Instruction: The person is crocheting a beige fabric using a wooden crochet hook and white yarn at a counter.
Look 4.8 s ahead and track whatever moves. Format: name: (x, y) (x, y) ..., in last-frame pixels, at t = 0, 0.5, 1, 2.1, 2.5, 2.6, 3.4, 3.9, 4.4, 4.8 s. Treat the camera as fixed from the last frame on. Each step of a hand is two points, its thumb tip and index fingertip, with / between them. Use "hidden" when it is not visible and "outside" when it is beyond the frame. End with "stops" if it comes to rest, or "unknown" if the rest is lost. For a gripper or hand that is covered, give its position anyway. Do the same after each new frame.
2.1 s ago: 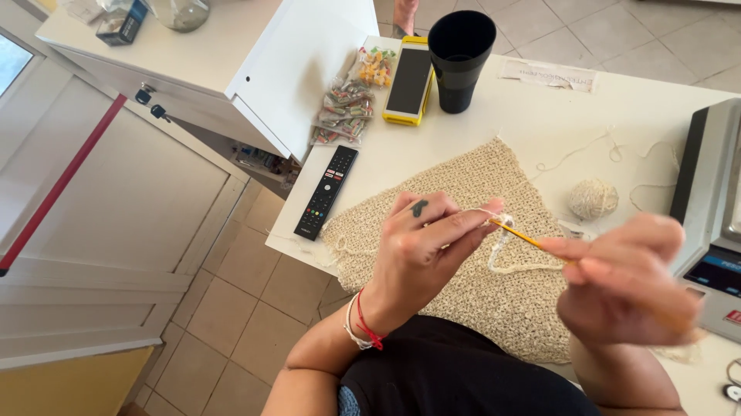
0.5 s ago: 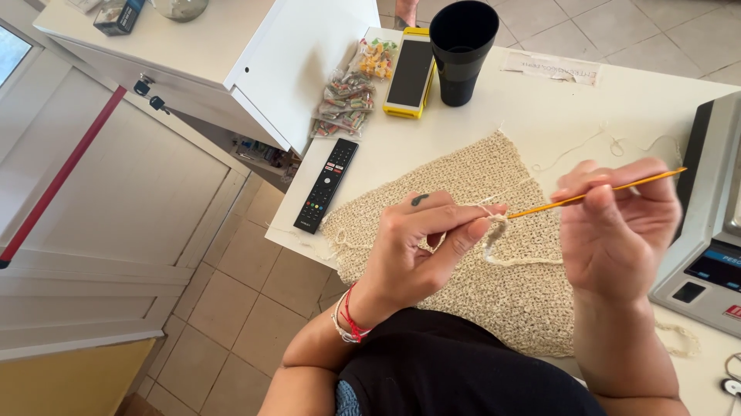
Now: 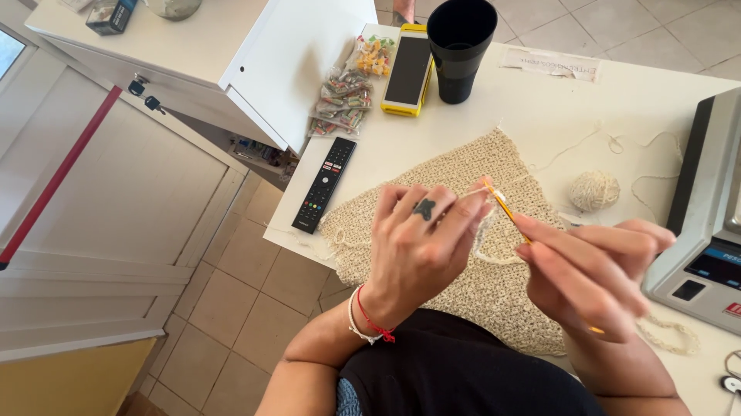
orange-gold crochet hook: (540, 257) (568, 199) (561, 192) (605, 226) (609, 241) (609, 244) (559, 280) (587, 274) (592, 279) (569, 284)
narrow crocheted strip of white yarn: (484, 231) (501, 231) (496, 245) (543, 233) (544, 236) (545, 237) (524, 246) (536, 250) (539, 251) (528, 252)
left hand: (487, 204)/(488, 192) (495, 223)/(494, 219) (492, 239)/(494, 225) (483, 221)/(497, 214) (484, 220)/(498, 210) (485, 221)/(500, 209) (476, 216)/(489, 205) stops
right hand: (530, 237)/(538, 246) (567, 206)/(578, 201) (572, 187)/(573, 186) (607, 228)/(623, 218) (604, 243)/(628, 235) (601, 245)/(625, 236) (539, 271)/(565, 271) (567, 263)/(601, 266) (571, 264)/(606, 271) (543, 272)/(562, 266)

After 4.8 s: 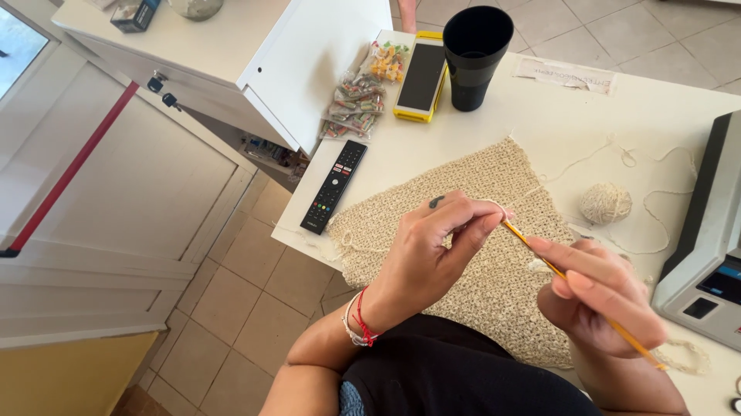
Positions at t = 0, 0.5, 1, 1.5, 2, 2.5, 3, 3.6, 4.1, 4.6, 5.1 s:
orange-gold crochet hook: (582, 294) (551, 235) (624, 217) (571, 224) (548, 236) (597, 209) (569, 212) (558, 215) (627, 236) (625, 264) (548, 259)
narrow crocheted strip of white yarn: (542, 260) (528, 224) (561, 228) (539, 229) (529, 242) (516, 253) (505, 278) (531, 247) (559, 258) (557, 267) (522, 247)
left hand: (494, 222)/(504, 216) (499, 225)/(506, 213) (493, 229)/(508, 214) (484, 235)/(485, 222) (501, 246)/(504, 227) (497, 249)/(498, 240) (495, 274)/(499, 268) (505, 261)/(510, 245) (502, 261)/(514, 243) (499, 258)/(511, 243) (484, 241)/(491, 226)
right hand: (556, 281)/(576, 275) (534, 232)/(550, 233) (617, 208)/(631, 207) (576, 222)/(572, 220) (542, 240)/(564, 240) (601, 213)/(612, 202) (584, 199)/(589, 197) (576, 205)/(569, 213) (637, 239)/(638, 228) (626, 274)/(647, 261) (537, 252)/(546, 245)

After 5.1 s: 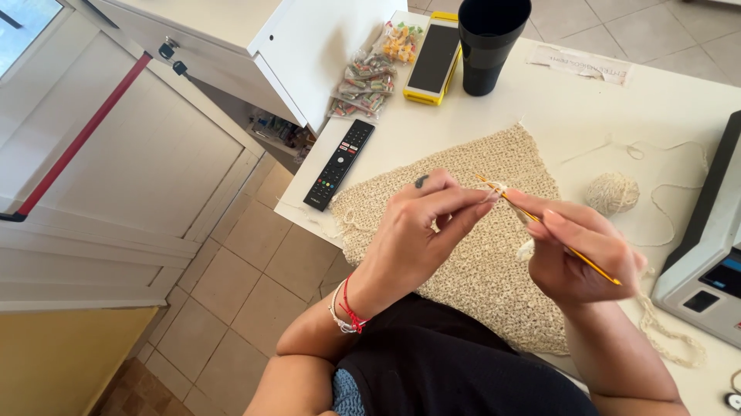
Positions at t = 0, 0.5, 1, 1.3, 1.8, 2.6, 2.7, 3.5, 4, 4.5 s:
orange-gold crochet hook: (549, 230) (584, 186) (574, 200) (535, 210) (571, 186) (597, 190) (613, 202) (516, 236) (601, 204) (534, 251)
narrow crocheted strip of white yarn: (523, 217) (545, 208) (536, 207) (521, 213) (505, 224) (499, 241) (496, 240) (490, 231) (480, 230) (482, 221)
left hand: (486, 209)/(494, 196) (491, 220)/(509, 200) (481, 197)/(486, 187) (496, 203)/(496, 180) (505, 220)/(512, 204) (502, 237)/(504, 223) (502, 233)/(503, 221) (488, 207)/(486, 212) (489, 220)/(491, 206) (497, 193)/(483, 178)
right hand: (538, 222)/(548, 216) (599, 181)/(607, 187) (569, 197)/(562, 197) (522, 203)/(540, 207) (579, 187)/(588, 184) (602, 187)/(613, 180) (617, 200)/(636, 195) (504, 238)/(515, 230) (604, 203)/(617, 198) (533, 240)/(541, 242)

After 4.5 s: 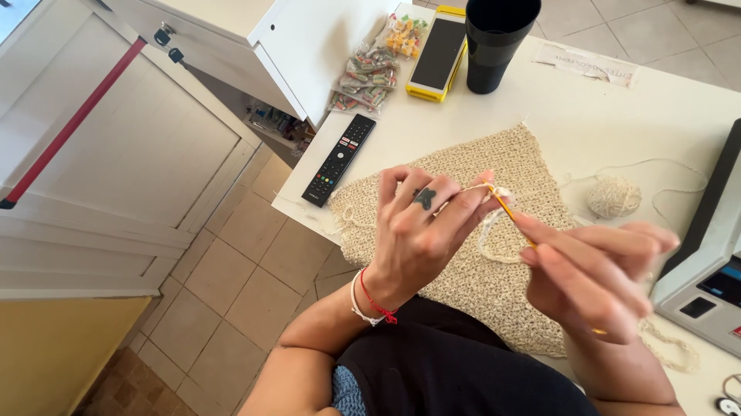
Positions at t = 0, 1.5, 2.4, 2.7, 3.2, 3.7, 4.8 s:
orange-gold crochet hook: (542, 258) (627, 257) (579, 226) (626, 207) (541, 262) (624, 210) (623, 271)
narrow crocheted strip of white yarn: (489, 225) (491, 242) (507, 240) (489, 237) (496, 231) (502, 235) (492, 238)
left hand: (505, 197)/(492, 181) (510, 226)/(515, 206) (509, 225)/(511, 221) (504, 224)/(510, 203) (508, 196)/(504, 199) (512, 240)/(513, 225) (511, 232)/(518, 215)
right hand: (541, 246)/(549, 248) (620, 243)/(610, 246) (569, 226)/(593, 227) (631, 206)/(648, 202) (537, 248)/(549, 259) (628, 213)/(642, 204) (619, 253)/(592, 257)

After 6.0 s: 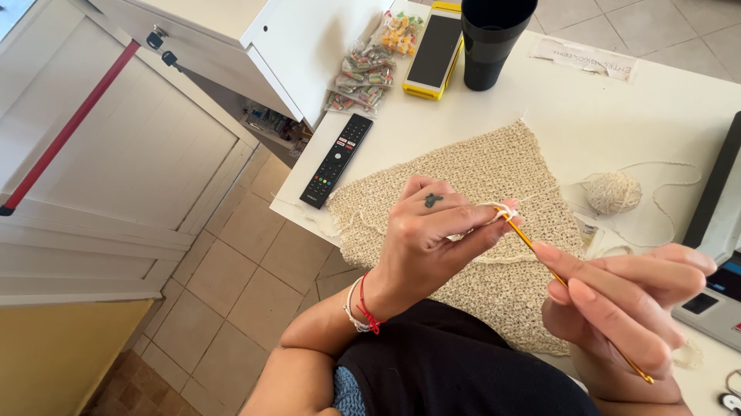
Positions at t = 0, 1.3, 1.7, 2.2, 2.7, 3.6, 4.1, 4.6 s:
orange-gold crochet hook: (574, 295) (589, 237) (555, 238) (601, 202) (622, 243) (572, 248) (591, 209) (564, 240)
narrow crocheted strip of white yarn: (493, 237) (491, 238) (497, 241) (503, 269) (501, 248) (500, 254) (492, 250) (497, 246)
left hand: (505, 220)/(505, 215) (507, 214)/(508, 199) (512, 219)/(505, 219) (502, 272)/(517, 262) (520, 241)/(516, 238) (519, 239)/(510, 247) (512, 236)/(513, 229) (516, 225)/(502, 237)
right hand: (565, 287)/(588, 298) (673, 252)/(659, 227) (553, 247)/(536, 246) (617, 189)/(617, 190) (632, 233)/(621, 248) (547, 244)/(567, 239) (605, 207)/(619, 205) (546, 243)/(549, 232)

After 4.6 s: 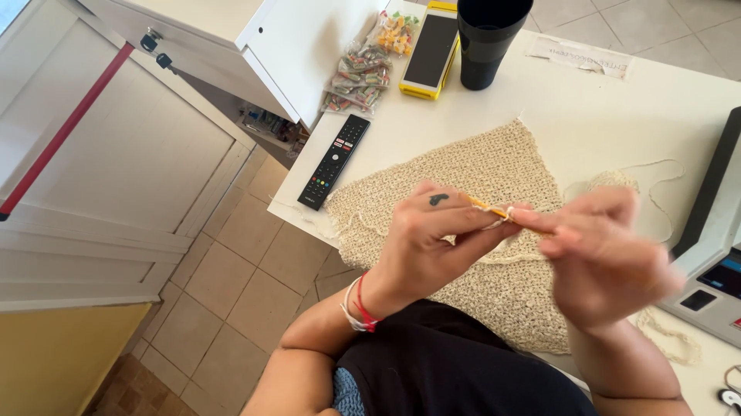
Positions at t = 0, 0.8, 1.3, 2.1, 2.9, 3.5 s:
orange-gold crochet hook: (562, 238) (580, 204) (568, 205) (608, 178) (592, 254) (602, 192)
narrow crocheted strip of white yarn: (496, 245) (506, 282) (538, 228) (563, 213) (543, 225) (556, 206)
left hand: (514, 224)/(500, 236) (509, 288)/(514, 286) (510, 231)/(508, 219) (495, 219)/(509, 219) (492, 208)/(496, 202) (492, 223)/(501, 208)
right hand: (544, 242)/(547, 230) (590, 195)/(596, 201) (578, 199)/(569, 205) (624, 162)/(614, 180) (575, 237)/(582, 235) (613, 188)/(613, 190)

